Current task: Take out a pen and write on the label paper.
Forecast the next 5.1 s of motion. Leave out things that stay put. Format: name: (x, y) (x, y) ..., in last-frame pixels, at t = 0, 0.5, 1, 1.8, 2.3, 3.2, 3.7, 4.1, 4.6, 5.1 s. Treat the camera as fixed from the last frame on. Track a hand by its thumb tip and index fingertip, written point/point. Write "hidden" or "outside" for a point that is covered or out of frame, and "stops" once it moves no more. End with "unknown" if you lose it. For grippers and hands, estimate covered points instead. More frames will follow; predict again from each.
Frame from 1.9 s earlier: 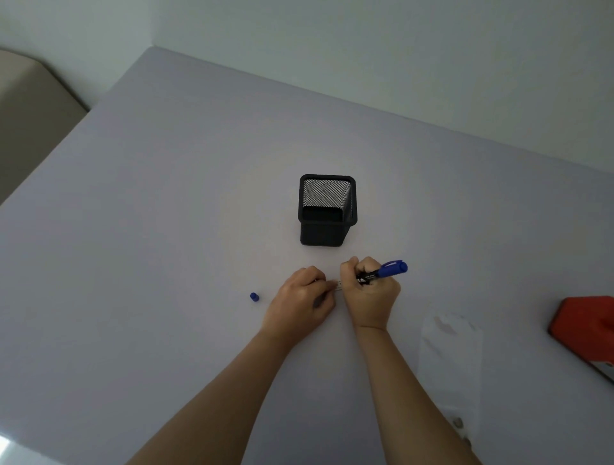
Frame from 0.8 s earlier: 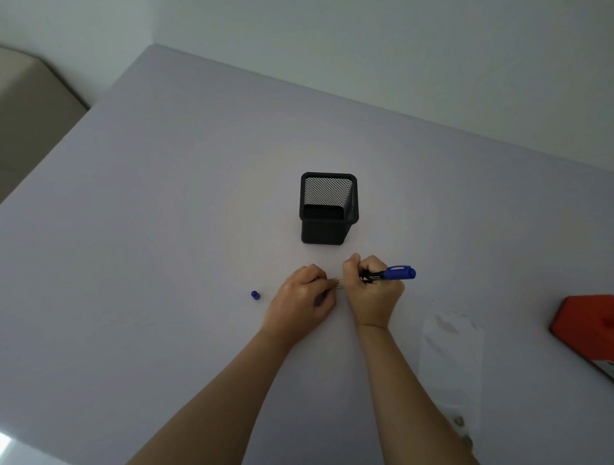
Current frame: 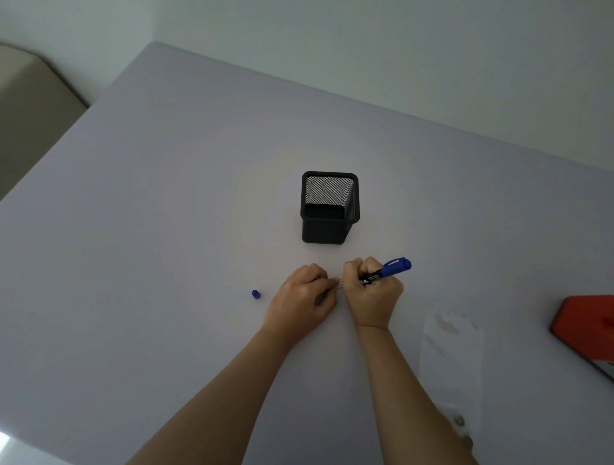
blue marker pen: (378, 273) (373, 274) (377, 272) (411, 271) (421, 289) (414, 296) (405, 299) (398, 304) (387, 307) (373, 281)
small blue pen cap: (256, 294) (256, 294) (256, 294) (256, 294) (256, 294) (293, 295) (329, 307) (324, 309) (318, 317) (316, 292)
left hand: (330, 285)/(333, 283) (331, 285)/(332, 286) (331, 285)/(333, 284) (332, 282)/(335, 281) (328, 276)/(332, 276) (295, 297)/(300, 289) (328, 300)/(337, 294) (315, 292)/(327, 300) (313, 295)/(327, 314) (308, 277)/(321, 287)
right hand: (359, 260)/(360, 284) (356, 261)/(357, 284) (360, 258)/(359, 282) (381, 244)/(371, 268) (398, 271)/(388, 291) (386, 268)/(387, 297) (375, 271)/(374, 302) (354, 275)/(363, 312) (341, 278)/(347, 313) (443, 249)/(406, 264)

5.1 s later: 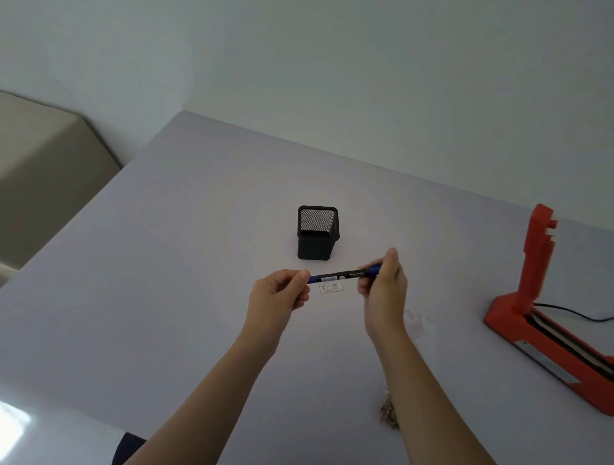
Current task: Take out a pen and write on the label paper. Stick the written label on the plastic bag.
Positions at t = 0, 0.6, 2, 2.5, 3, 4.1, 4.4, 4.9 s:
blue marker pen: (347, 275) (362, 240) (320, 229) stops
small blue pen cap: (310, 280) (321, 238) hidden hidden hidden hidden hidden hidden
small white written label: (331, 288) (331, 288) (331, 288) (329, 286) (334, 286) (349, 276) (348, 278) (345, 280)
left hand: (304, 271)/(313, 277) (291, 226)/(300, 234) (310, 303)/(313, 293) (313, 304)/(317, 295) (307, 287)/(312, 276) (329, 282)/(335, 271) (332, 279)/(335, 274) (329, 278)/(339, 278)
right hand: (390, 252)/(367, 262) (391, 217)/(379, 234) (351, 289)/(349, 274) (334, 290)/(336, 282) (341, 284)/(343, 283) (355, 275)/(358, 272) stops

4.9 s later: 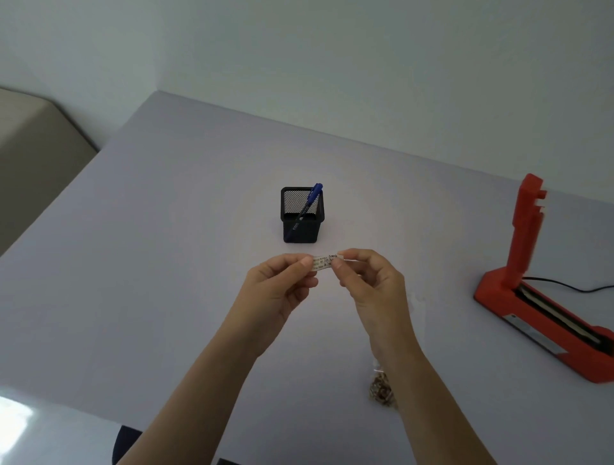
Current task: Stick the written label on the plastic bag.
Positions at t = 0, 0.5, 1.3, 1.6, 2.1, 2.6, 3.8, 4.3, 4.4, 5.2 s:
small white written label: (324, 262) (323, 261) (321, 261) (321, 261) (321, 260) (317, 261) (369, 298) (405, 311) stops
white label backing paper: hidden hidden hidden hidden hidden (312, 255) (297, 286) stops
left hand: (308, 260)/(319, 260) (301, 259)/(314, 262) (296, 259)/(305, 249) (296, 258)/(311, 255) (302, 260)/(305, 250) (302, 266)/(305, 258) (353, 293)/(357, 292) (395, 305)/(401, 309) (395, 306)/(399, 309) (393, 306)/(394, 307)
right hand: (333, 259)/(336, 255) (334, 259)/(337, 254) (332, 262)/(335, 256) (329, 262)/(332, 257) (329, 259)/(332, 255) (326, 261)/(327, 249) (421, 303)/(420, 294) (415, 323)/(423, 304) stops

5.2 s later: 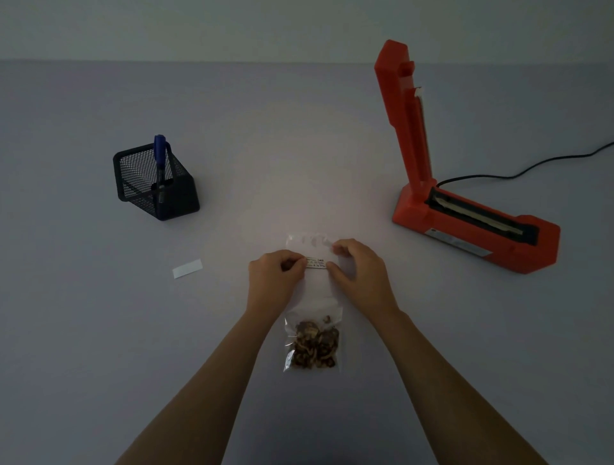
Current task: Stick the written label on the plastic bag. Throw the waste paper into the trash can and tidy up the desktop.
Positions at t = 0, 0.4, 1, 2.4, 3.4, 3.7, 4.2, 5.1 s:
small white written label: (315, 263) (314, 264) (316, 264) (317, 265) (293, 212) (279, 122) (293, 76) (293, 83)
clear plastic bag of dried food: (314, 309) (314, 309) (314, 309) (314, 309) (294, 259) (279, 173) (293, 113) (293, 115)
left hand: (302, 258)/(304, 259) (304, 263)/(298, 251) (307, 278)/(308, 258) (304, 280)/(302, 261) (268, 253)/(253, 221) (253, 160)/(237, 130) (274, 103)/(263, 85) (184, 92)/(140, 60)
right hand: (330, 264)/(333, 249) (329, 265)/(332, 248) (330, 265)/(331, 251) (332, 276)/(325, 256) (292, 301)/(328, 250) (278, 203)/(313, 160) (289, 122)/(318, 101) (276, 167)/(296, 150)

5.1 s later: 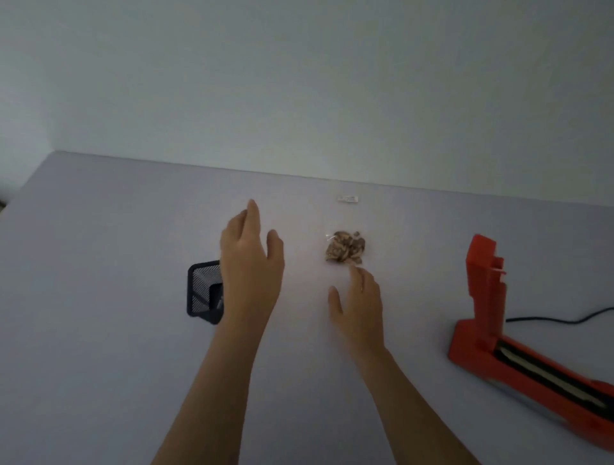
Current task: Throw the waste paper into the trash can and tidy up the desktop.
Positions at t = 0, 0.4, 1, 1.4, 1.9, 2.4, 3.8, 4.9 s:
blue marker pen: (225, 281) (226, 279) (303, 167) stops
white label backing paper: (231, 385) (231, 385) (231, 385) (231, 385) (231, 385) (234, 383) (241, 384) (168, 409)
black mesh pen holder: (206, 290) (221, 285) (299, 176) stops
left hand: (268, 233)/(237, 204) (250, 295)/(193, 264) (320, 184)/(280, 153) (329, 175)/(278, 139) (238, 376)/(239, 356) (225, 392)/(226, 384) (238, 381)/(242, 375) (163, 407)/(170, 399)
right hand: (331, 289)/(349, 270) (314, 321)/(331, 293) (314, 324)/(330, 295) (315, 323)/(330, 293) (314, 323)/(330, 292) (314, 324)/(332, 291) (315, 324)/(332, 291) (245, 367)/(264, 329)

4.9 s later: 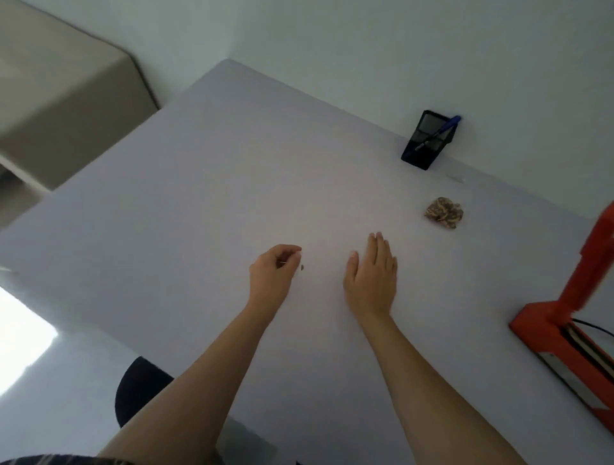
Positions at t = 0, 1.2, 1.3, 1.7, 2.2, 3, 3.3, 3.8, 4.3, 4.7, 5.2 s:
white label backing paper: (298, 257) (148, 398) (156, 397) (165, 407) outside hidden hidden hidden hidden hidden hidden
red heat sealer: (574, 345) (574, 345) (574, 345) (574, 345) (574, 345) (574, 345) (574, 345) (574, 345) (573, 357) (597, 372) (574, 346)
left hand: (296, 254)/(302, 252) (140, 394)/(143, 392) (150, 392)/(152, 392) (155, 396)/(156, 390) outside (316, 326)/(323, 277) (483, 321)/(471, 288) (538, 289)/(522, 268) (575, 295)/(567, 285) outside/(613, 343) (611, 326)/(550, 298)
right hand: (357, 255)/(374, 238) (178, 398)/(189, 374) (184, 399)/(196, 375) (178, 402)/(189, 375) (18, 442)/(64, 379) (415, 428)/(482, 368) (592, 410)/outside outside outside outside outside

